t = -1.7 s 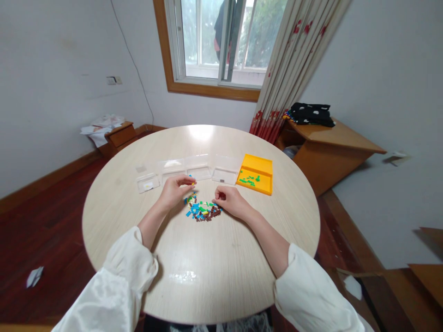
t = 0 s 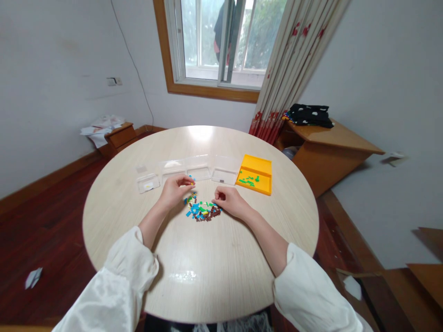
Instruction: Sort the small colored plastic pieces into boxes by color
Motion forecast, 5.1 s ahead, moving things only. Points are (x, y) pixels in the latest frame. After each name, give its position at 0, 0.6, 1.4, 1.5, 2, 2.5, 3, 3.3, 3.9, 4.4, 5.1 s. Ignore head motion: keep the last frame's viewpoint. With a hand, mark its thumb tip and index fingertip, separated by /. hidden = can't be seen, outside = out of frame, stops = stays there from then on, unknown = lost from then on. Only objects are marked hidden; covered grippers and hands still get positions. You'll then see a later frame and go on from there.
small yellow plastic piece: (192, 185) (185, 174) (178, 171) (178, 171) (179, 170) (179, 170) (179, 169) (178, 169) (178, 170) (170, 167) (167, 166)
left hand: (197, 186)/(194, 184) (185, 175)/(185, 173) (180, 172)/(178, 171) (180, 173)/(178, 172) (178, 173)/(179, 170) (178, 173)/(179, 170) (178, 173)/(178, 170) (177, 173)/(178, 170) (179, 173)/(176, 171) (170, 170)/(168, 167) (166, 168)/(164, 166)

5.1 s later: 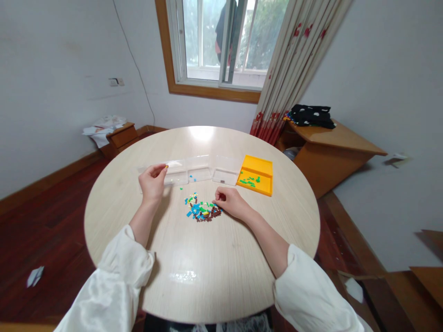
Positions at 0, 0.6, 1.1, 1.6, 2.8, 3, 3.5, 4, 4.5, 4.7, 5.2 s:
small yellow plastic piece: (167, 166) (138, 165) hidden hidden (147, 186) stops
small green plastic piece: (181, 189) (181, 189) (181, 189) (180, 188) (206, 191) (208, 193) (235, 175) hidden hidden hidden hidden
small brown plastic piece: hidden hidden hidden hidden hidden hidden (220, 193) (220, 193) (220, 193) (220, 193) (231, 174)
left hand: (167, 168)/(165, 166) (135, 166)/(137, 164) (142, 176)/(145, 174) (179, 188)/(181, 188) (208, 192)/(202, 191) (211, 196)/(204, 194) (190, 181)/(189, 185) (191, 192)/(196, 194) stops
right hand: (215, 202)/(219, 203) (215, 202)/(219, 203) (215, 201)/(219, 202) (214, 202)/(218, 203) (209, 196)/(205, 187) (208, 197)/(205, 194) (235, 178)/(232, 176) (260, 173)/(258, 168) (222, 191)/(218, 190) (220, 194)/(219, 196) (232, 177)/(229, 177)

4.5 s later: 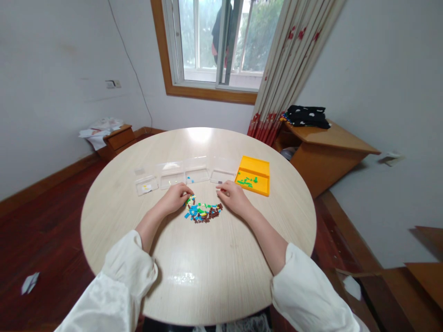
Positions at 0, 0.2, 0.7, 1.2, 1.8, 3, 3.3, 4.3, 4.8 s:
small brown plastic piece: (218, 194) (218, 194) (229, 175) stops
small brown plastic piece: hidden hidden hidden (220, 205) (219, 205) (218, 192) (229, 175) (220, 179) (220, 179)
right hand: (220, 192)/(216, 191) (218, 196)/(217, 197) (230, 179)/(227, 178) (226, 187)/(221, 186) (222, 207)/(218, 208) (221, 193)/(219, 194) (230, 176)/(229, 178) (220, 189)/(215, 188) (222, 207)/(217, 207)

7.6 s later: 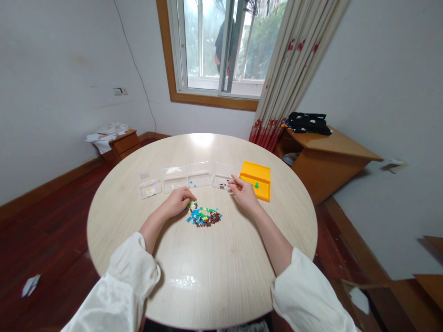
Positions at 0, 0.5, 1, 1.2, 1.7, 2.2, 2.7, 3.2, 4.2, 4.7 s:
small blue plastic piece: hidden (189, 197) (189, 195) (189, 184) (192, 179) (194, 185) stops
small green plastic piece: hidden hidden hidden hidden hidden hidden hidden (208, 207) (216, 195) (221, 188)
left hand: (186, 200)/(196, 202) (187, 197)/(191, 197) (186, 196)/(191, 197) (186, 187)/(190, 186) (189, 182)/(192, 180) (197, 192)/(195, 199) (203, 204)/(203, 206) (203, 203)/(203, 207) (196, 195)/(196, 200) (191, 192)/(193, 194)
right hand: (230, 185)/(230, 173) (229, 186)/(228, 174) (228, 186)/(227, 176) (226, 187)/(223, 179) (217, 204)/(210, 205) (211, 210)/(208, 210) (210, 211)/(209, 213) (209, 210)/(208, 211) (216, 198)/(213, 195) (225, 192)/(220, 190)

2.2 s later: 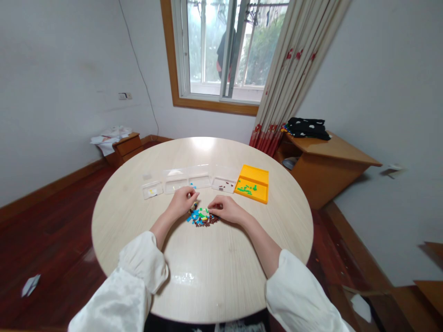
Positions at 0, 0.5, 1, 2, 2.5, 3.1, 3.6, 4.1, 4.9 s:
small green plastic piece: hidden hidden (207, 208) (215, 196) (221, 189) (250, 178) hidden hidden hidden
small green plastic piece: hidden hidden hidden hidden hidden hidden hidden (187, 198) (176, 186)
left hand: (197, 193)/(195, 200) (203, 205)/(203, 206) (203, 204)/(203, 207) (196, 196)/(196, 201) (191, 193)/(193, 195) (187, 196)/(190, 196) (191, 204)/(192, 204) (187, 197)/(189, 197) (176, 187)/(179, 184)
right hand: (210, 210)/(207, 211) (209, 212)/(209, 214) (209, 210)/(207, 212) (215, 199)/(212, 196) (223, 193)/(219, 192) (249, 183)/(246, 179) (206, 208)/(204, 210) (208, 209)/(206, 212) (211, 205)/(209, 208)

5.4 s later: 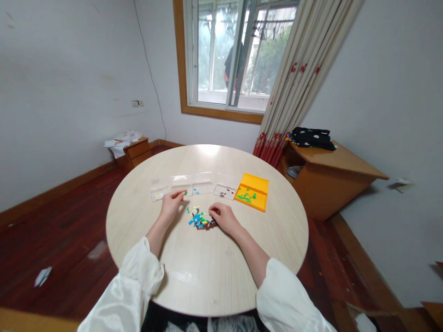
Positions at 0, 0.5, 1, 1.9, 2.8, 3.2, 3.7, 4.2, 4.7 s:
small green plastic piece: (186, 194) (206, 209) (253, 190) hidden hidden hidden hidden hidden hidden
left hand: (186, 191)/(187, 191) (207, 209)/(206, 209) (189, 204)/(196, 204) (193, 208)/(196, 210) stops
right hand: (210, 212)/(208, 213) (208, 208)/(204, 207) (252, 190)/(250, 189) (208, 216)/(209, 218) (209, 217)/(208, 221) (206, 217)/(208, 220) (211, 214)/(210, 217) (211, 216)/(209, 217) (211, 212)/(210, 213)

